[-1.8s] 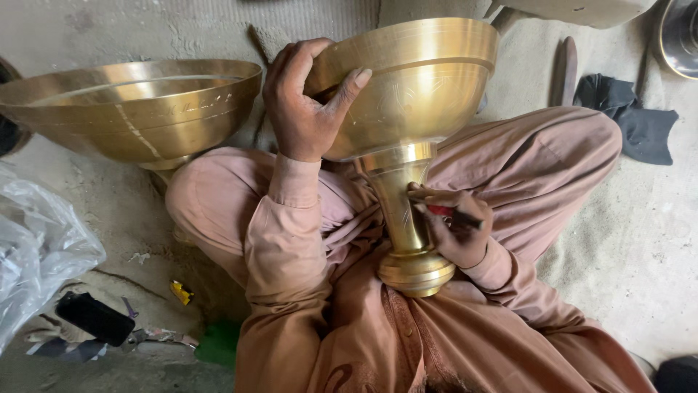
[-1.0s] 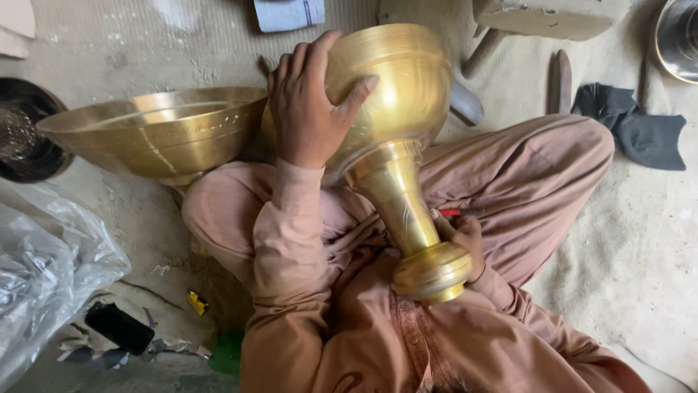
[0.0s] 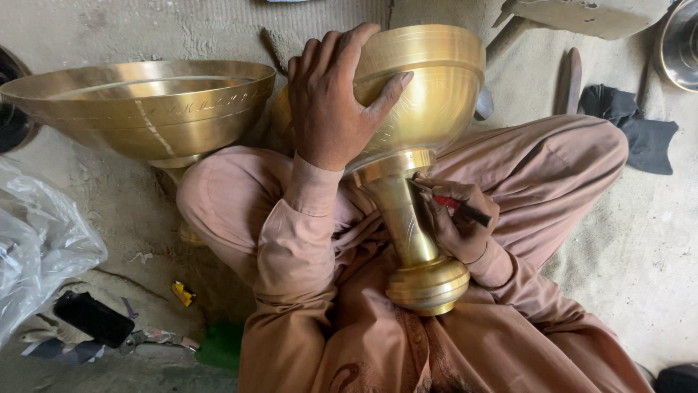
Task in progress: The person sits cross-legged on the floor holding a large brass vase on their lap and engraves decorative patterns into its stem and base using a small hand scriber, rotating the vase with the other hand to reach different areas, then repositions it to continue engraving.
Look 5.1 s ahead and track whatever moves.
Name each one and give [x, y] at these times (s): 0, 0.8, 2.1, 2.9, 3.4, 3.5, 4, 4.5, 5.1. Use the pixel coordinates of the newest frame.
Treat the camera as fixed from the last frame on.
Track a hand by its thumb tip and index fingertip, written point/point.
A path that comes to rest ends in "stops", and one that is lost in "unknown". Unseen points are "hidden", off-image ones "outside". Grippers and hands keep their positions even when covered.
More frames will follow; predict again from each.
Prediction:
large brass vase: [388, 127] [394, 127] [401, 127] [403, 126] [404, 128] [403, 128] [400, 127] [400, 130] [398, 133]
red and black hand scriber: [452, 204] [459, 213] [468, 197] [460, 201] [472, 196] [474, 200] [459, 209] [454, 220] [504, 226]
right hand: [431, 196]/[439, 189] [438, 203]/[439, 198] [449, 201]/[454, 193] [442, 202]/[444, 190] [451, 205]/[450, 194] [451, 205]/[453, 194] [439, 200]/[444, 192] [437, 219]/[437, 206] [473, 222]/[480, 219]

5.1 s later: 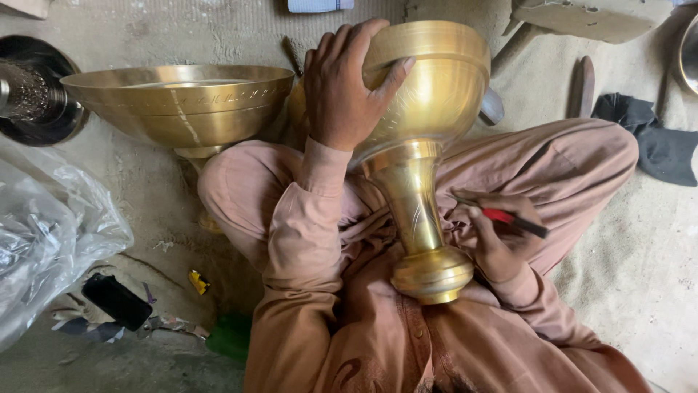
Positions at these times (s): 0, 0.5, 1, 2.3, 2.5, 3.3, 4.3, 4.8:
large brass vase: [398, 120] [413, 128] [425, 137] [418, 142] [418, 143] [411, 141] [419, 143] [416, 145]
red and black hand scriber: [503, 217] [509, 270] [490, 257] [463, 253] [458, 261] [462, 241] [467, 247] [464, 242]
left hand: [411, 63]/[383, 24] [416, 60]/[388, 25] [428, 92]/[391, 63] [447, 100]/[407, 65] [445, 103]/[407, 66] [431, 104]/[392, 69] [427, 105]/[393, 73] [427, 107]/[391, 78]
right hand: [472, 212]/[479, 210] [482, 256]/[494, 254] [465, 253]/[471, 247] [443, 248]/[444, 243] [442, 258]/[445, 254] [449, 242]/[442, 226] [452, 251]/[448, 240] [447, 245]/[444, 234]

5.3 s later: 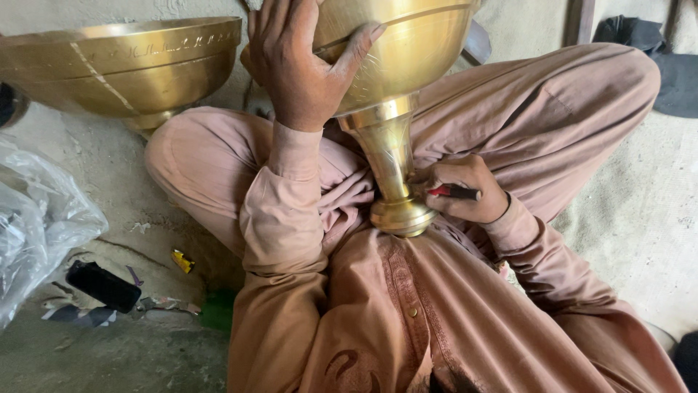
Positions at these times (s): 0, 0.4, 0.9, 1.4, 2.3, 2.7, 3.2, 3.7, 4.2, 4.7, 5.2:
large brass vase: [375, 77] [374, 74] [371, 77] [372, 74] [385, 68] [390, 68] [384, 75] [384, 71] [388, 73] stops
red and black hand scriber: [446, 190] [445, 198] [439, 203] [434, 212] [472, 186] [452, 201] [456, 199] [461, 197] [458, 187] [469, 191] [460, 196]
left hand: [382, 24]/outside [380, 21]/outside [380, 25]/outside [376, 22]/outside [321, 59]/[293, 26] [329, 51]/[303, 37] [330, 58]/[302, 42] [328, 55]/[298, 45] [328, 59]/[299, 47] stops
right hand: [425, 199]/[428, 192] [426, 198]/[426, 192] [416, 199]/[418, 196] [417, 210]/[421, 207] [451, 171]/[459, 171] [436, 195]/[441, 188] [435, 197]/[441, 191] [443, 196]/[445, 190] [442, 194]/[441, 181] [450, 200]/[450, 188] [445, 201]/[442, 190]

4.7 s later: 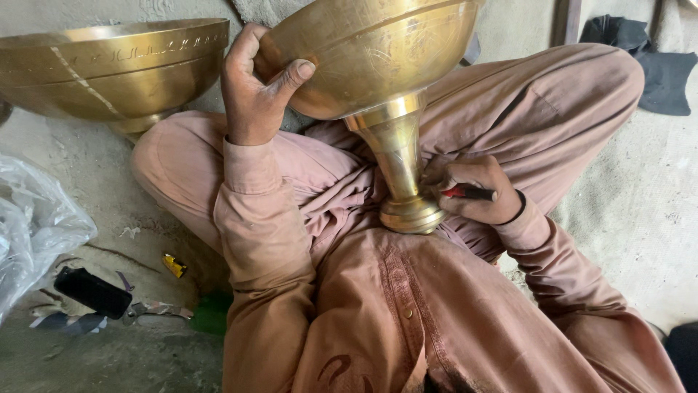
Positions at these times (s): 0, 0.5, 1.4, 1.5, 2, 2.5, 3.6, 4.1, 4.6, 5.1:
red and black hand scriber: [458, 191] [450, 196] [455, 200] [447, 203] [447, 205] [444, 212] [465, 208] [446, 196] [446, 202] [453, 203]
left hand: [315, 64]/[285, 54] [313, 63]/[286, 50] [311, 63]/[284, 52] [310, 63]/[284, 52] [311, 63]/[285, 53] [311, 65]/[285, 51] [351, 44]/outside [341, 50]/outside stops
right hand: [440, 200]/[440, 189] [434, 201]/[431, 191] [436, 202]/[433, 192] [430, 203]/[429, 192] [428, 203]/[432, 200] [428, 213]/[423, 199] [444, 197]/[449, 197] [426, 191]/[429, 181] [425, 203]/[426, 193] [434, 200]/[431, 189]

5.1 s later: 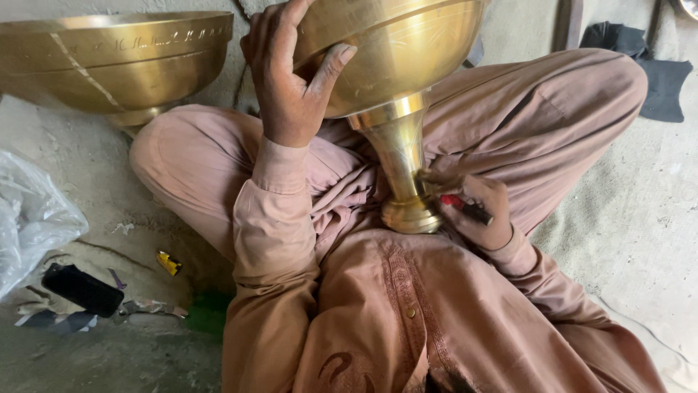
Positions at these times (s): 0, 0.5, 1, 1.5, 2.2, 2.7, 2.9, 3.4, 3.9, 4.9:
large brass vase: [384, 74] [386, 73] [393, 75] [391, 73] [389, 72] [387, 75] [387, 74] [381, 71] [396, 63] [404, 82]
red and black hand scriber: [458, 204] [454, 191] [462, 192] [451, 201] [459, 203] [451, 211] [450, 213] [470, 200] [478, 196] [463, 199]
left hand: [355, 47]/outside [355, 50]/outside [353, 53]/[314, 2] [351, 52]/outside [351, 50]/outside [352, 52]/[308, 4] [350, 53]/outside [294, 75]/[273, 53] [317, 48]/[294, 21] [349, 53]/[314, 24]
right hand: [439, 201]/[437, 189] [437, 194]/[438, 186] [445, 201]/[450, 193] [435, 201]/[438, 193] [440, 205]/[437, 194] [428, 203]/[433, 203] [429, 209]/[430, 206] [445, 190]/[453, 189] [454, 183]/[463, 186] [437, 189]/[442, 188]

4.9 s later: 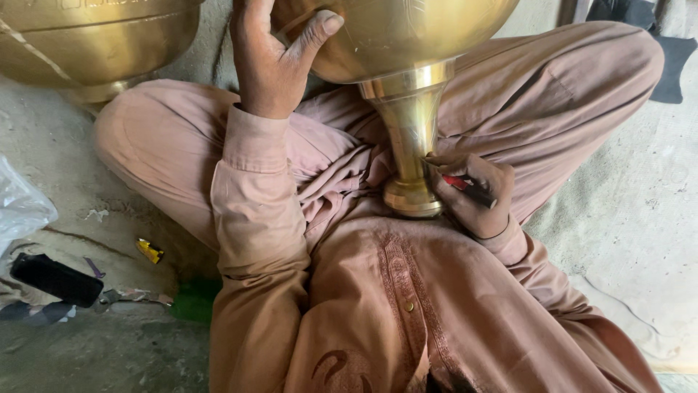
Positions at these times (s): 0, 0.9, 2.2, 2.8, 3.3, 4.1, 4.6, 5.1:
large brass vase: [402, 55] [401, 53] [403, 54] [402, 54] [403, 56] [402, 38] [389, 44] [399, 42]
red and black hand scriber: [461, 184] [466, 177] [468, 180] [461, 191] [459, 198] [485, 182] [483, 178] [484, 175]
left hand: [340, 19]/outside [340, 17]/outside [338, 20]/outside [338, 19]/outside [338, 25]/outside outside [300, 20]/outside outside
right hand: [435, 175]/[440, 173] [446, 178]/[444, 166] [445, 185]/[441, 169] [439, 185]/[446, 181] [436, 190]/[442, 192] [458, 168]/[466, 171] [457, 161]/[468, 167] [455, 163]/[463, 164]

